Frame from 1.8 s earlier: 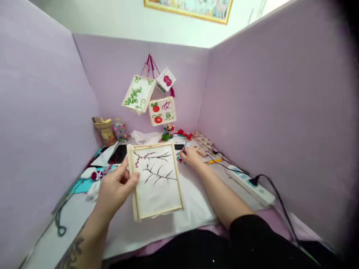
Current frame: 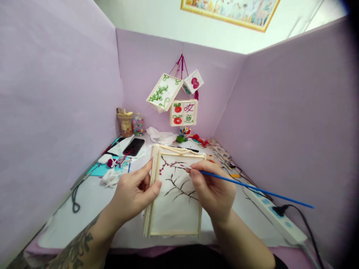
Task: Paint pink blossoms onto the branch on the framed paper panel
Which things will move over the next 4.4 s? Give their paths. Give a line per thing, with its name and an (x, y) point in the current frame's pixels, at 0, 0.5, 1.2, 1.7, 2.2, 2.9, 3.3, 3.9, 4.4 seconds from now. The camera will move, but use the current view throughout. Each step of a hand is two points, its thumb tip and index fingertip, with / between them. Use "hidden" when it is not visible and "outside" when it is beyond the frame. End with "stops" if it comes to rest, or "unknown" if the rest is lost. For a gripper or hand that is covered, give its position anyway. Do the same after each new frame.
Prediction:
thin blue paintbrush: (246, 186) (244, 191) (242, 189) (242, 189) (239, 188) (238, 188) (242, 188) (251, 194) (249, 196)

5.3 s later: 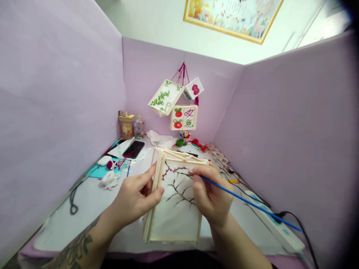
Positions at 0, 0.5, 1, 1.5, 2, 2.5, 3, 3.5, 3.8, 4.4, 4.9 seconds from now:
wood-framed paper panel with branch painting: (176, 197) (174, 193) (168, 187) stops
thin blue paintbrush: (242, 200) (294, 165) (214, 162) (212, 163) (210, 163) (209, 163) (211, 162) (209, 161) (204, 160) stops
left hand: (158, 186)/(161, 163) (156, 178)/(157, 157) (152, 170)/(148, 152) stops
right hand: (196, 176)/(190, 175) (250, 159)/(252, 158) (206, 161)/(206, 161) (203, 162)/(206, 164) (203, 164)/(206, 163) (203, 163)/(206, 163) (205, 162)/(207, 164) (206, 159)/(206, 162) (200, 160)/(202, 163) (198, 160)/(199, 163) (197, 160)/(199, 163)

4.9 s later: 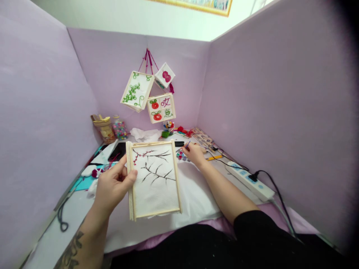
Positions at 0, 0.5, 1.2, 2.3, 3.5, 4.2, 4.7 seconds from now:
wood-framed paper panel with branch painting: (154, 180) (154, 180) (154, 180) (157, 182) (161, 187) stops
thin blue paintbrush: (187, 146) (187, 146) (186, 147) (222, 129) (222, 178) (217, 183) (217, 186)
left hand: (134, 169)/(129, 152) (134, 169)/(130, 153) (134, 169)/(129, 152) (137, 171)/(134, 153) (141, 181)/(140, 158) (142, 182)/(142, 161) (142, 182)/(142, 161)
right hand: (183, 148)/(184, 150) (185, 147)/(185, 148) (184, 150)/(183, 150) (223, 127)/(220, 129) (177, 169)/(172, 166) (177, 168)/(171, 166) (174, 169)/(169, 166)

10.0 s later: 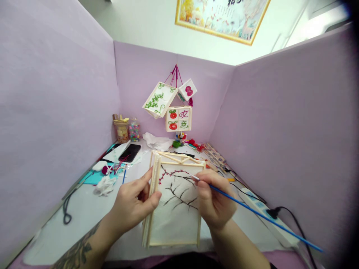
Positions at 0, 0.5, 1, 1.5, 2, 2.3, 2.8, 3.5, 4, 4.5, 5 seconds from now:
thin blue paintbrush: (254, 211) (252, 206) (247, 210) (244, 205) (241, 203) (239, 202) (242, 203) (243, 205) (238, 201) (241, 202) (238, 201)
right hand: (200, 182)/(198, 180) (202, 176)/(202, 172) (197, 180)/(194, 179) (196, 179)/(192, 177) stops

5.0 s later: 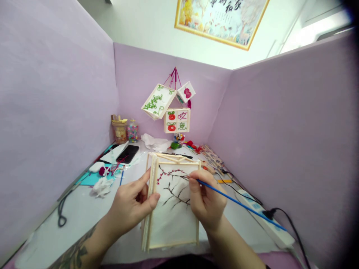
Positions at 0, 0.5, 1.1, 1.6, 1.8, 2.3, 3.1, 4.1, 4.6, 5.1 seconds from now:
wood-framed paper panel with branch painting: (173, 202) (173, 202) (173, 202) (172, 202) (172, 202) (172, 202) (167, 191) (153, 166) (150, 163) hidden
thin blue paintbrush: (234, 203) (237, 203) (233, 201) (235, 202) (232, 201) (288, 195) (211, 197) (171, 190) (218, 159) (201, 162)
left hand: (154, 191)/(157, 168) (154, 190)/(158, 168) (154, 190)/(158, 168) (154, 190)/(157, 168) (154, 190)/(157, 168) (152, 188)/(155, 167) (149, 176)/(146, 159) (141, 169)/(137, 149) (140, 166)/(134, 148) unknown
right hand: (193, 179)/(189, 178) (194, 179)/(190, 178) (192, 179)/(189, 176) (192, 179)/(188, 176) (192, 179)/(187, 177) (234, 176)/(235, 175) (201, 182)/(197, 182) (165, 179)/(171, 181) (213, 150)/(205, 151) (196, 161)/(195, 161)

